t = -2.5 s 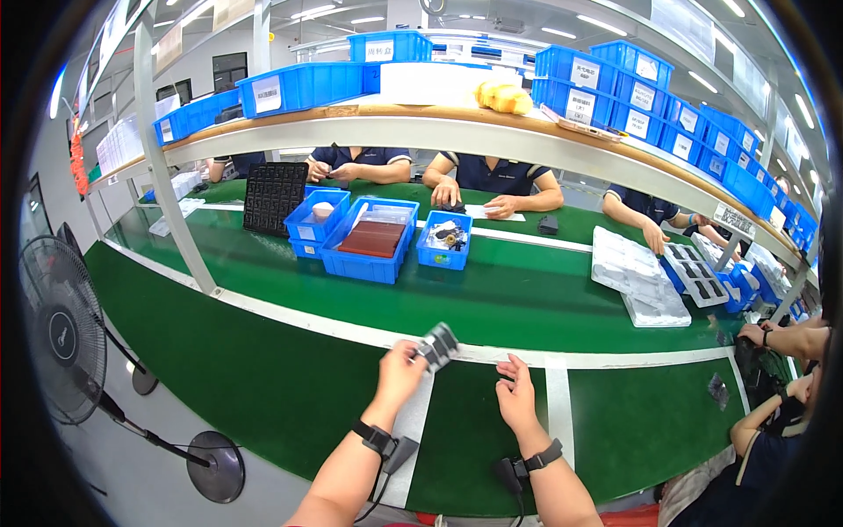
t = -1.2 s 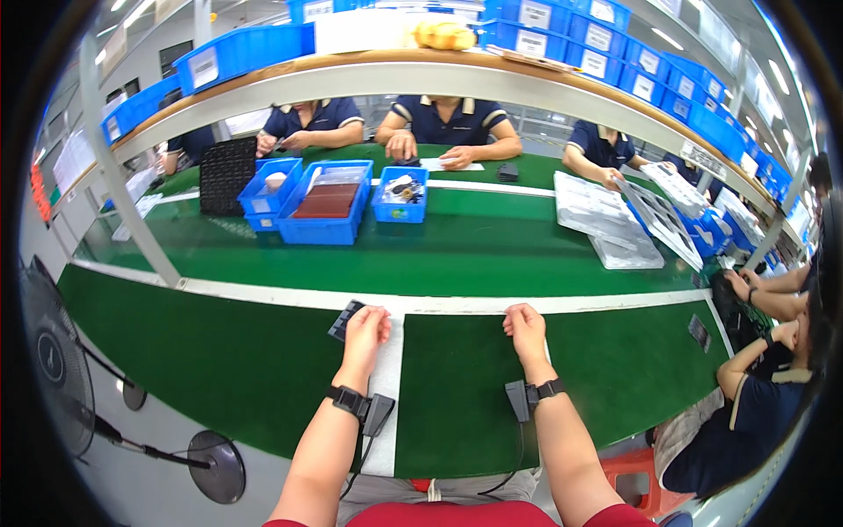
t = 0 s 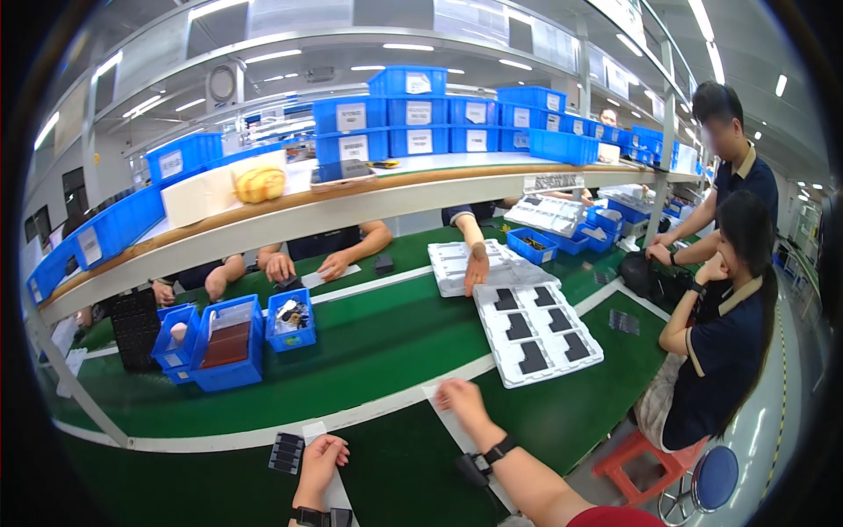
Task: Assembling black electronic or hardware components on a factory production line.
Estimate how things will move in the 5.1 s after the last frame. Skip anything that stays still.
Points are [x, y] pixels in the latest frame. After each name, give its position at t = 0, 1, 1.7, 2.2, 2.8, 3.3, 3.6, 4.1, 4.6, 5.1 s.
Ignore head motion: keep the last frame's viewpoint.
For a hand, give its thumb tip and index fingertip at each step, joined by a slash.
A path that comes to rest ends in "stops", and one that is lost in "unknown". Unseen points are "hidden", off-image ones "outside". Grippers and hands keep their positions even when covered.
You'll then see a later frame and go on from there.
white tray with six black parts: [535, 331] [535, 331] [535, 331] [533, 326] [482, 321] [388, 375] [372, 385] [373, 389] [377, 389] [379, 393]
left hand: [339, 441]/[344, 444] [342, 436]/[349, 436] [336, 437]/[342, 439] [334, 436]/[341, 438] [334, 436]/[340, 438] [324, 431]/[333, 429] [339, 432]/[330, 420] [352, 452]/[343, 432] [353, 453]/[351, 443] [353, 449]/[332, 419]
right hand: [442, 383]/[439, 392] [587, 332]/[593, 333] [590, 336]/[592, 336] [594, 315]/[588, 318] [549, 304]/[537, 298] [421, 394]/[418, 374] [386, 432]/[374, 433] [471, 371]/[471, 362] stops

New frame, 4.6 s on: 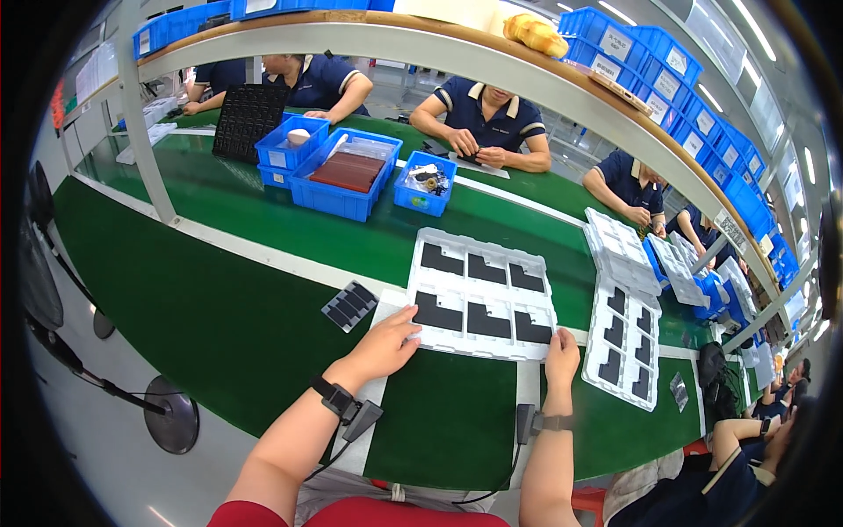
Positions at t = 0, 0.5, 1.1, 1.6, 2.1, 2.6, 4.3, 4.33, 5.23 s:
left hand: [416, 341]/[419, 329] [424, 338]/[423, 297] [395, 325]/[389, 289] [210, 421]/[228, 419] [304, 434]/[315, 438] [342, 387]/[354, 394] outside outside outside
right hand: [556, 335]/[560, 330] [557, 339]/[563, 330] [539, 340]/[544, 329] [554, 331]/[557, 325] [573, 336]/[571, 330] [592, 368]/[585, 364] [620, 334]/[615, 330] [623, 333]/[618, 330] [639, 347]/[636, 326]

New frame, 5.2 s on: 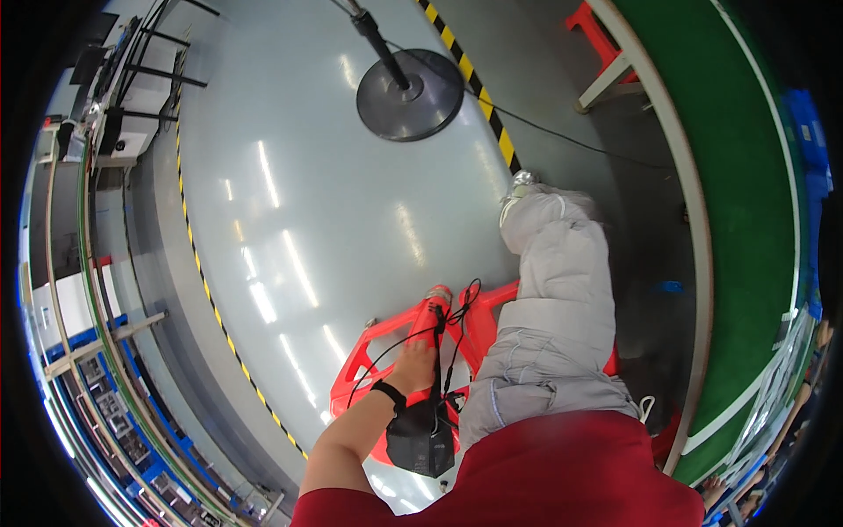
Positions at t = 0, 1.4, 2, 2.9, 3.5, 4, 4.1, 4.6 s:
white tray with six black parts: [772, 387] [772, 387] [772, 387] [772, 387] [772, 387] [772, 387] [774, 386] [778, 370]
left hand: [433, 370]/[420, 349] [481, 364]/[476, 355] [542, 274]/[540, 264] [496, 262]/[478, 265] [795, 348]/[774, 363] [781, 313]/[775, 318] [781, 313]/[776, 313] [763, 330]/[781, 293]
right hand: [700, 488]/[714, 478] [699, 498]/[698, 490] [695, 494]/[697, 487] [711, 490]/[714, 488] [731, 468]/[733, 463] [728, 425]/[735, 437] [724, 426]/[736, 437] [735, 414]/[744, 424]

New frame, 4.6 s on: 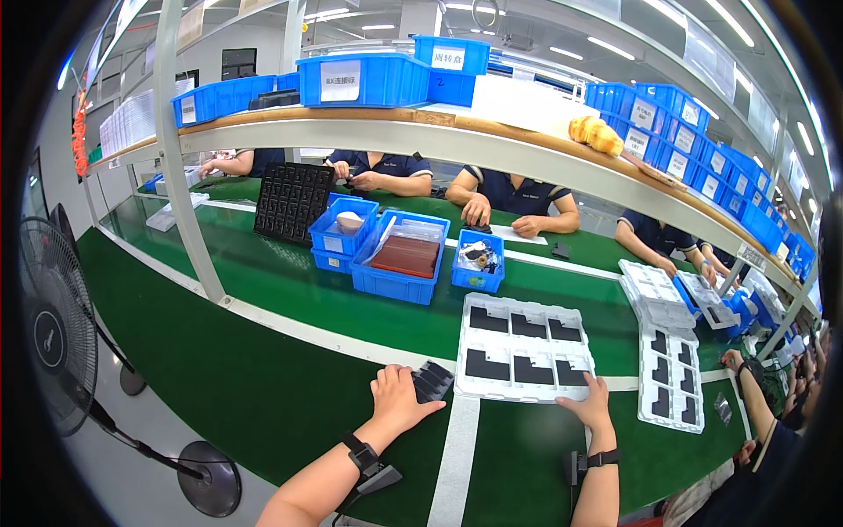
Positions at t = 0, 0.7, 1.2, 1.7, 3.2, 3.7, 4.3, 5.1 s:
clear sheet of black adhesive strips: [432, 381] [436, 383] [427, 380] [380, 386] [406, 387] [427, 402] [418, 411] [412, 416]
clear sheet of black adhesive strips: hidden hidden [633, 445] [625, 447] [571, 411] [502, 406] [463, 395] [426, 424]
left hand: [438, 400]/[412, 373] [436, 405]/[411, 382] [417, 392]/[412, 369] [360, 392]/[365, 370] [397, 396]/[404, 380] [421, 411]/[413, 395] [406, 393]/[395, 378] [110, 414]/[82, 424]
right hand: [557, 405]/[587, 377] [568, 400]/[590, 382] [568, 399]/[589, 381] [637, 446]/[639, 436] [569, 413]/[581, 415] [505, 409]/[511, 407] [463, 398]/[474, 388] [298, 488]/[278, 444]

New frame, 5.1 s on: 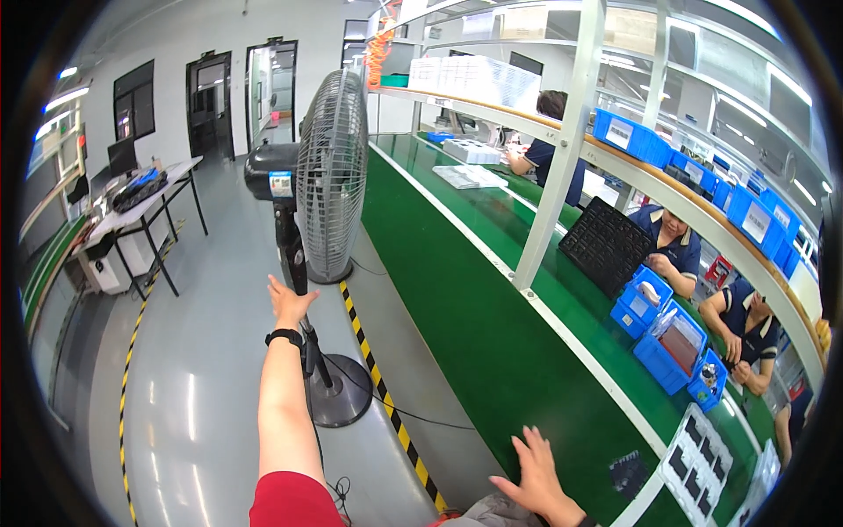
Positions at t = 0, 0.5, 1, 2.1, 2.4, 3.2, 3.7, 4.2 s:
black pedestal fan: [316, 198] [304, 193] [307, 187] [298, 176] [325, 188] stops
left hand: [317, 294]/[266, 275] [293, 282]/[265, 269] [294, 274]/[275, 268] [294, 278]/[270, 270] [360, 347]/[335, 328] [667, 433]/[669, 433] [612, 489]/[608, 455] [616, 486]/[615, 459]
right hand: [497, 478]/[522, 438] [481, 464]/[501, 423] [476, 468]/[497, 424] [474, 465]/[494, 420] [468, 461]/[491, 419] [706, 515]/[704, 511] [644, 498]/[640, 494] [649, 501]/[635, 490]

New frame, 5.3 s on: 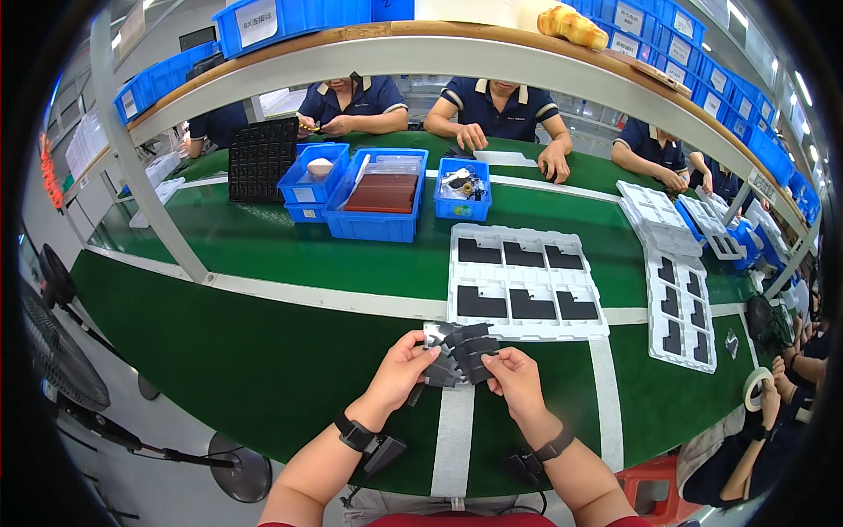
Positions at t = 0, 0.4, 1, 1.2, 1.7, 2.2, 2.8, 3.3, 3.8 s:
clear sheet of black adhesive strips: [444, 353] [441, 350] [446, 340] [444, 336] [445, 344] hidden hidden hidden hidden
left hand: [439, 349]/[438, 342] [434, 354]/[430, 344] [428, 352]/[437, 346] [428, 354]/[434, 340] [432, 371]/[438, 348] [444, 358]/[445, 332] [410, 349]/[425, 329] [429, 326]/[448, 325] [468, 350]/[470, 340]
right hand: [485, 357]/[491, 364] [466, 358]/[470, 361] [465, 352]/[465, 355] [468, 351]/[471, 354] [460, 351]/[460, 349] [453, 345]/[462, 339] [455, 340]/[461, 330] [439, 333]/[444, 329] [449, 342]/[451, 334]

